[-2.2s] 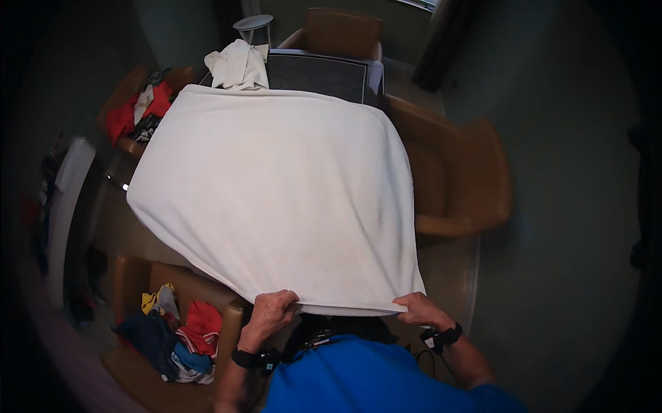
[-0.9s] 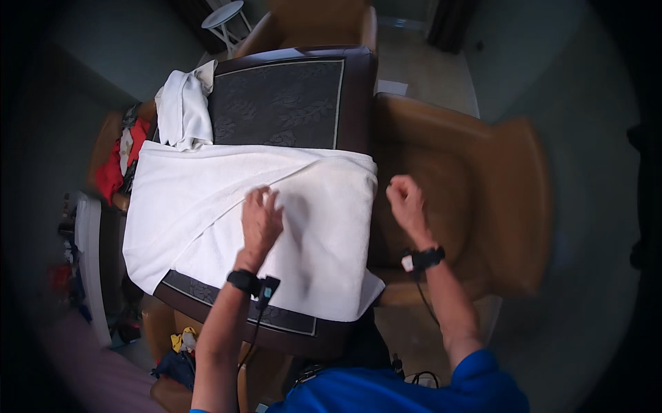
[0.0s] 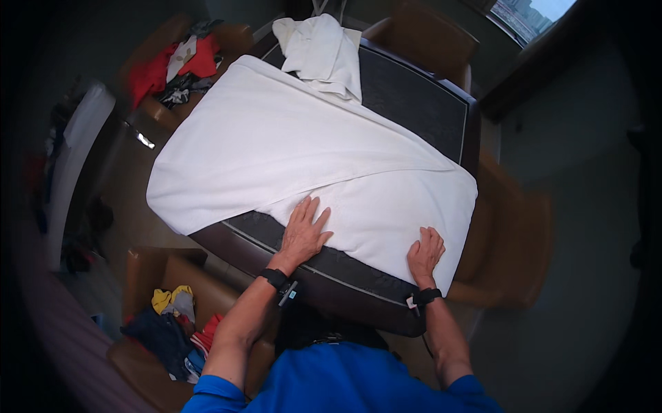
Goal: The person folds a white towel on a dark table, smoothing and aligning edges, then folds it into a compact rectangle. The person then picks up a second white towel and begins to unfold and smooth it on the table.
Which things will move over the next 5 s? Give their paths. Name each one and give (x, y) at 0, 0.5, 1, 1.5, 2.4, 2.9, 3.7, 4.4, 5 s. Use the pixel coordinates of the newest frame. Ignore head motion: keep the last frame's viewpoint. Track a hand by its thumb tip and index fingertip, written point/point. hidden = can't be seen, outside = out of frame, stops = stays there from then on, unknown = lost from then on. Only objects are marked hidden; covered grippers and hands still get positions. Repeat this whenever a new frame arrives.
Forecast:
large white towel: (310, 170) (306, 170) (292, 162) (254, 139) (237, 132) (221, 118) (214, 101) (219, 90) (256, 96)
left hand: (330, 233)/(327, 210) (286, 223)/(282, 206) (242, 210)/(243, 199) (222, 193)/(229, 187) (162, 158)/(164, 152) (169, 132)/(172, 128) (187, 108)/(189, 108) (174, 104)/(176, 105) (227, 74)/(227, 74)
right hand: (416, 242)/(423, 229) (353, 240)/(358, 224) (321, 220)/(325, 207) (257, 191)/(258, 185) (273, 161)/(272, 152) (231, 144)/(228, 135) (222, 124)/(223, 120) (214, 104)/(209, 115) (232, 93)/(230, 97)

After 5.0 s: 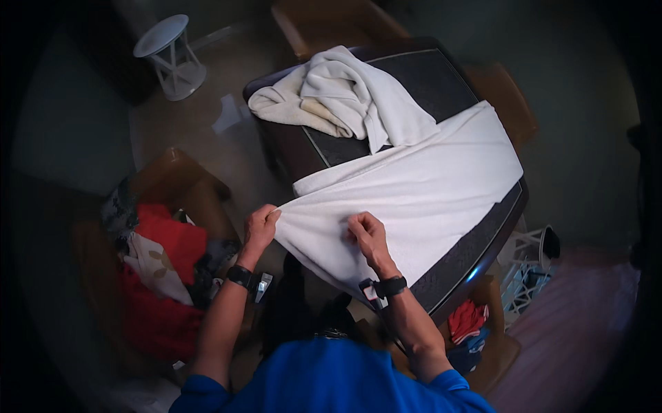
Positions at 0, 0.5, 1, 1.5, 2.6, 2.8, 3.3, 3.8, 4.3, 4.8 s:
large white towel: (393, 196) (409, 199) (430, 209) (430, 220) (406, 217) (392, 229) (402, 221) (394, 227) (392, 226) (402, 218)
left hand: (277, 215)/(275, 215) (364, 283)/(362, 279) (383, 310)/(384, 310) (387, 307)/(383, 306) (343, 265)/(336, 263) (333, 249)/(327, 247) (317, 243)/(315, 236) (326, 241)/(323, 234) (316, 234)/(313, 233) (311, 227)/(309, 225)
right hand: (351, 221)/(350, 226) (404, 271)/(412, 272) (407, 285)/(407, 276) (413, 299)/(415, 305) (384, 228)/(379, 227) (387, 209)/(383, 205) (372, 204)/(369, 197) (374, 200)/(373, 196) (387, 196)/(386, 194) (388, 195)/(391, 187)

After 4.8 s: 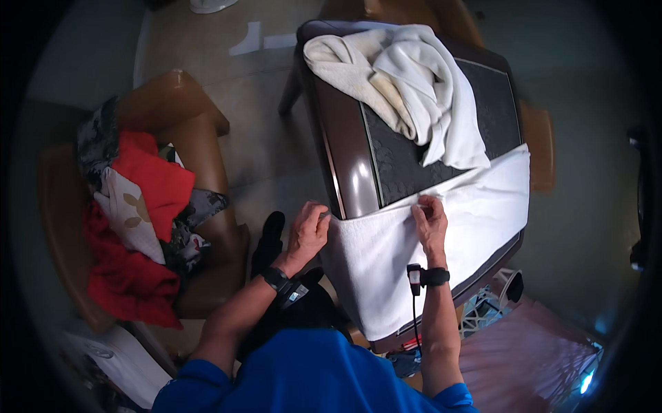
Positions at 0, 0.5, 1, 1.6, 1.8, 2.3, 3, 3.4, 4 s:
large white towel: (424, 243) (443, 242) (452, 238) (454, 233) (458, 230) (455, 237) (464, 218) (462, 216) (474, 213)
left hand: (327, 218)/(326, 216) (381, 267)/(386, 259) (400, 293)/(411, 278) (411, 293)/(417, 279) (416, 291)/(420, 278) (420, 291)/(428, 283) (439, 280)/(447, 270) (455, 268)/(459, 264) (462, 260)/(465, 256)
right hand: (414, 208)/(420, 200) (425, 249)/(432, 239) (413, 286)/(420, 277) (457, 272)/(460, 264) (454, 264)/(457, 260) (460, 273)/(461, 271) (490, 237)/(492, 230) (492, 233)/(494, 226) (501, 224)/(502, 221)

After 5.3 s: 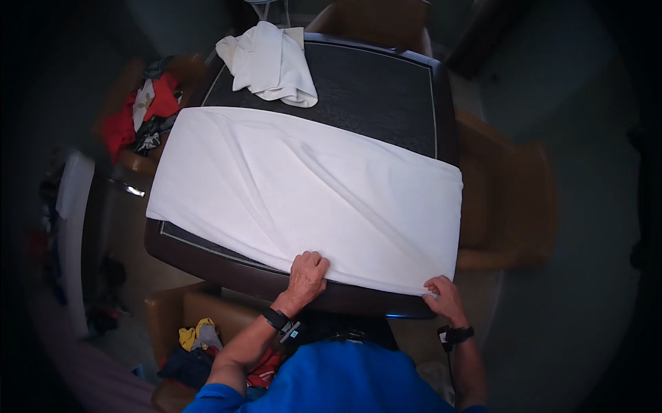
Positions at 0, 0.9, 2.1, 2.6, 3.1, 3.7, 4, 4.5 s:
large white towel: (310, 198) (324, 211) (308, 226) (326, 229) (318, 233) (315, 234) (297, 235) (303, 227)
left hand: (318, 274)/(325, 267) (410, 297)/(414, 292) (409, 179)/(410, 174) (410, 186)/(412, 181) (382, 171)/(381, 170) (392, 159)/(397, 153) (424, 170)/(426, 153) (440, 210)/(440, 191)
right hand: (426, 295)/(428, 289) (436, 255)/(441, 253) (447, 190)/(444, 189) (453, 196)/(454, 195) (448, 199)/(448, 198) (435, 195)/(433, 194) (421, 195)/(413, 197) (434, 207)/(427, 207)

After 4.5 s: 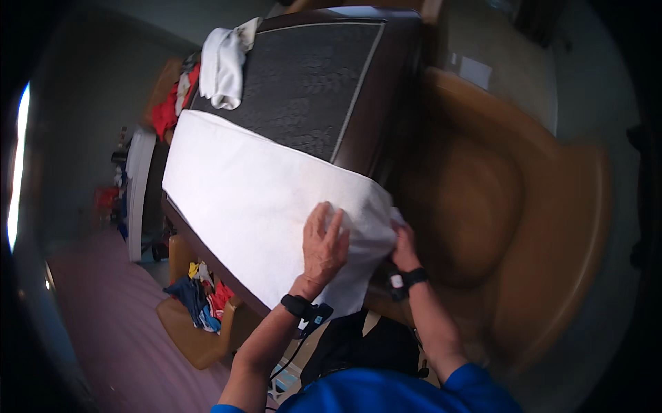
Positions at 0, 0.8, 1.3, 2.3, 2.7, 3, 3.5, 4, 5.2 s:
large white towel: (269, 206) (280, 193) (290, 203) (256, 171) (256, 171) (256, 171) (256, 171) (256, 171) (237, 168)
left hand: (344, 234)/(341, 210) (286, 289)/(263, 286) (298, 310)/(296, 303) (284, 281)/(273, 261) (250, 263)/(241, 250) (221, 233)/(214, 221) (202, 178)/(199, 172) (211, 120)/(214, 117) (173, 191)/(171, 185)
right hand: (392, 220)/(387, 217) (389, 247)/(390, 246) (413, 272)/(405, 254) (300, 264)/(296, 259) (310, 262)/(307, 260) (289, 246)/(286, 245) (245, 171)/(244, 168) (253, 131)/(254, 127) (187, 205)/(184, 195)

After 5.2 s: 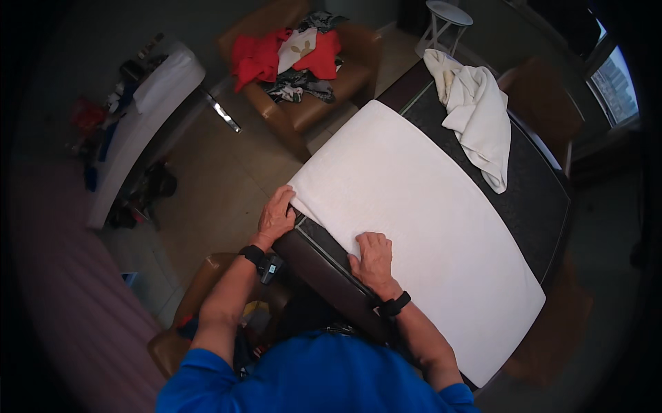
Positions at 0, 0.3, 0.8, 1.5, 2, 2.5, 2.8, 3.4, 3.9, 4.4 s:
large white towel: (419, 227) (419, 222) (418, 228) (419, 225) (420, 218) (405, 207) (429, 232) (427, 239) stops
left hand: (292, 207)/(293, 195) (291, 203)/(294, 197) (290, 208)/(290, 205) (301, 194)/(306, 195) (304, 200)/(307, 192) (297, 126)/(299, 120) (343, 211)/(350, 209) (335, 223)/(343, 216) (340, 191)/(354, 178) (355, 133)/(360, 124)
right hand: (352, 256)/(357, 242) (361, 255)/(363, 246) (351, 263)/(355, 257) (331, 238)/(334, 238) (301, 203)/(302, 197) (318, 196)/(317, 201) (374, 233)/(370, 232) (362, 217)/(358, 220) (366, 229)/(367, 231) (344, 226)/(349, 225)

